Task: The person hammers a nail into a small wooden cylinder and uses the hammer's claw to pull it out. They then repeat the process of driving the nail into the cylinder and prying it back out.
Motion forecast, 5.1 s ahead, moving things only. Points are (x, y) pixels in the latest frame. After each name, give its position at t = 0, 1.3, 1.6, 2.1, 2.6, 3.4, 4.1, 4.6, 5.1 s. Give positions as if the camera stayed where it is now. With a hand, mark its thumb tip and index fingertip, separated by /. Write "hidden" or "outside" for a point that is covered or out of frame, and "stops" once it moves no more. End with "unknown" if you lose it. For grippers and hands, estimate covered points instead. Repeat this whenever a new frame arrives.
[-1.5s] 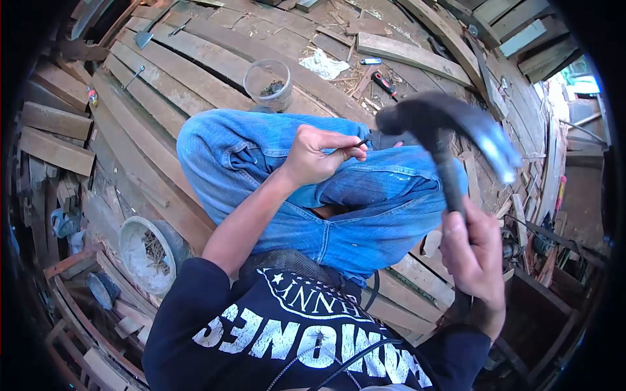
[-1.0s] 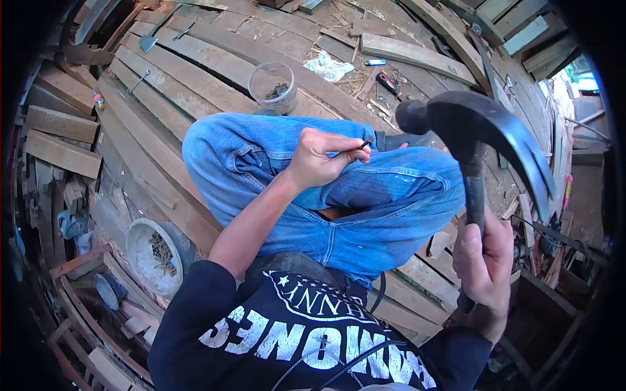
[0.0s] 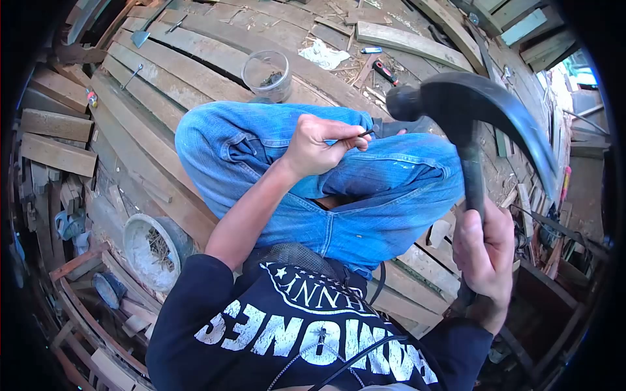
claw hammer: (471, 166) (472, 166) (450, 160) (444, 140) (430, 133) (426, 129) (426, 129) (457, 139) (479, 157)
long rusty nail: (363, 135) (362, 132) (357, 126) (340, 100) (337, 82) (345, 97) (349, 101) (369, 126) (371, 126)
small wooden cylinder: hidden hidden hidden (345, 137) (353, 118) (349, 123) (348, 124) hidden hidden
left hand: (354, 138)/(365, 132) (361, 137)/(364, 135) (360, 136)/(363, 134) (341, 112)/(350, 111) (343, 93)/(352, 93) (350, 110)/(357, 111) (353, 114)/(357, 114) (358, 128)/(363, 123) (348, 131)/(364, 122)
right hand: (451, 210)/(454, 225) (453, 201)/(455, 220) (445, 190)/(445, 214) (442, 153)/(437, 176) (424, 143)/(421, 161) (418, 142)/(416, 157) (418, 143)/(417, 158) (457, 166)/(449, 191) (468, 186)/(455, 210)

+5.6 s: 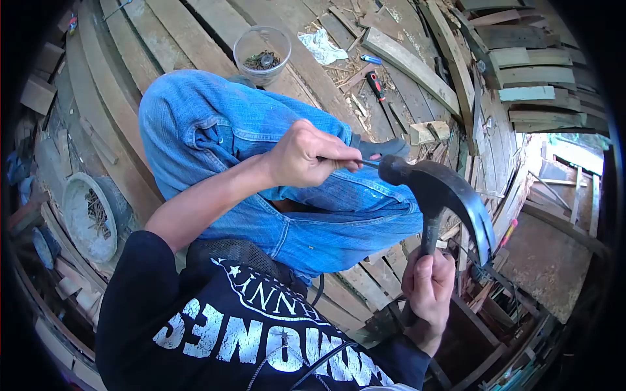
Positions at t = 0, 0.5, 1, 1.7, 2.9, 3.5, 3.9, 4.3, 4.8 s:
claw hammer: (430, 227) (487, 253) (433, 228) (459, 226) (451, 224) (490, 242) (427, 219) (478, 229) (452, 225)
long rusty nail: (364, 162) (363, 160) (362, 159) (362, 161) (359, 159) (358, 158) (357, 156) (352, 152) (346, 154)
left hand: (338, 157)/(358, 159) (338, 156)/(359, 157) (340, 156)/(359, 157) (346, 156)/(357, 157) (343, 155)/(358, 154) (347, 157)/(358, 156) (349, 157)/(360, 153) (341, 183)/(366, 148) (352, 172)/(327, 168)
right hand: (432, 259)/(419, 274) (455, 277)/(429, 280) (431, 257)/(421, 282) (454, 264)/(428, 279) (436, 263)/(420, 275) (460, 264)/(436, 278) (422, 254)/(420, 266) (468, 255)/(441, 277) (445, 254)/(423, 267)

